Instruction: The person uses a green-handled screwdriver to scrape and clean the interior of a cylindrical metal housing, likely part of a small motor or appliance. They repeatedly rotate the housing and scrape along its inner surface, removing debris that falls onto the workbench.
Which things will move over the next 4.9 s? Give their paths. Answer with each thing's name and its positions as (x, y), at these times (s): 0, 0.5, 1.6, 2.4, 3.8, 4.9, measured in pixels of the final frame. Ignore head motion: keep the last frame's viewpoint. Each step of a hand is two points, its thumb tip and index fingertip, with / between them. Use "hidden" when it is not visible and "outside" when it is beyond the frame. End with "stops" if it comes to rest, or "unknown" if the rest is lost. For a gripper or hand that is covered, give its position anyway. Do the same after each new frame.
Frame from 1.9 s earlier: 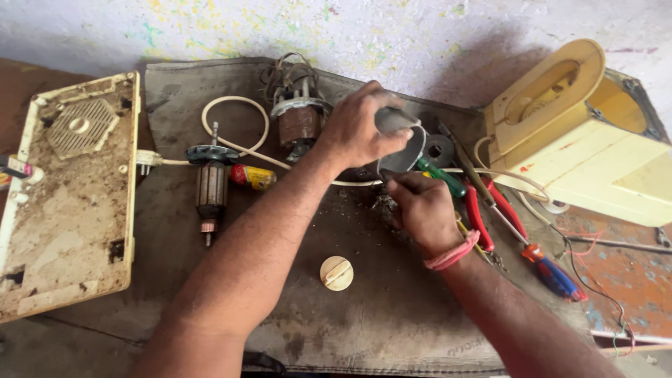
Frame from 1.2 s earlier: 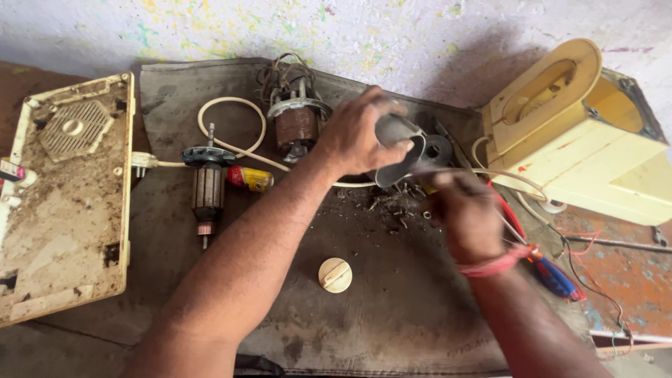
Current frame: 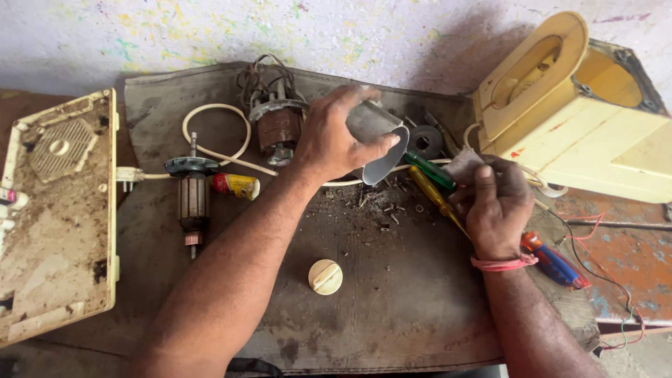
grey cylindrical metal housing: (378, 139) (382, 143) (391, 153) (392, 154) (392, 152) (398, 153)
small piece of sandpaper: (464, 165) (454, 142) hidden hidden hidden hidden
left hand: (394, 141)/(378, 98) (386, 114)/(377, 107) (414, 152)/(408, 130) (413, 137)/(406, 127) (411, 139)/(406, 128) (414, 137)/(412, 127)
right hand: (482, 165)/(477, 160) (467, 147)/(482, 129) (396, 202)/(390, 174) (390, 203)/(394, 203) (386, 194)/(393, 196) (396, 209)/(388, 186)

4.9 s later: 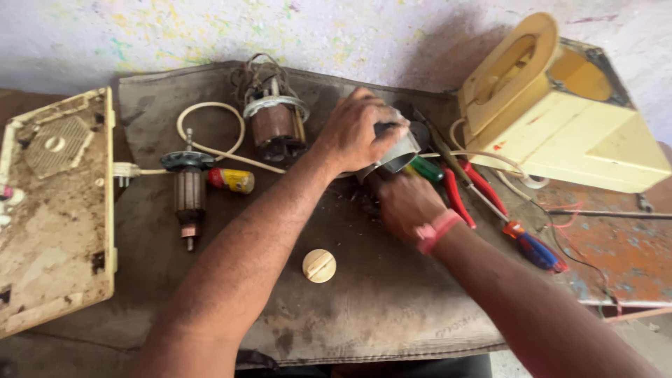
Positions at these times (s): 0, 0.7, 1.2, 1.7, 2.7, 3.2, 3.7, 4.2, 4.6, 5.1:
right hand: (389, 202)/(380, 181) (375, 180)/(377, 176) (380, 183)/(381, 177) (382, 188)/(388, 187) (388, 203)/(393, 201) (394, 201)/(387, 182) (396, 208)/(386, 189) (395, 208)/(382, 182) (393, 205)/(385, 186) (391, 207)/(389, 190)

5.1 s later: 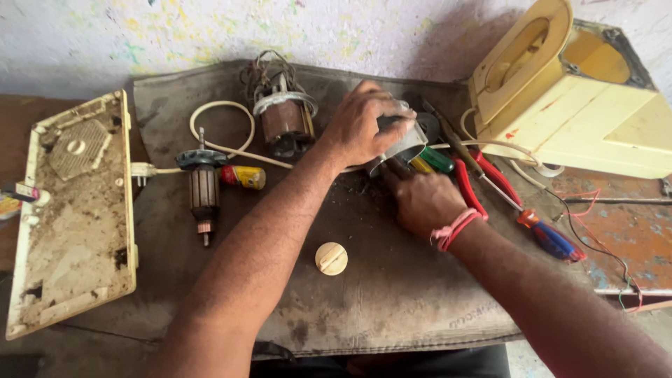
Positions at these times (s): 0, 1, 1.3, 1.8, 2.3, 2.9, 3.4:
grey cylindrical metal housing: (398, 141) (385, 127) (391, 110) (394, 127) (384, 140) (379, 136) (376, 136)
small piece of sandpaper: hidden (449, 128) (440, 121) (436, 121) (452, 118) (406, 148) hidden
left hand: (408, 127)/(408, 118) (396, 114)/(372, 69) (384, 100)/(365, 51) (410, 125)/(372, 78) (388, 106)/(372, 110) (400, 134)/(377, 101) (392, 113)/(370, 107)
right hand: (399, 202)/(397, 185) (477, 130)/(471, 110) (443, 138)/(442, 126) (424, 137)/(426, 133) (452, 124)/(461, 107) (423, 154)/(422, 146) (393, 177)/(386, 159)

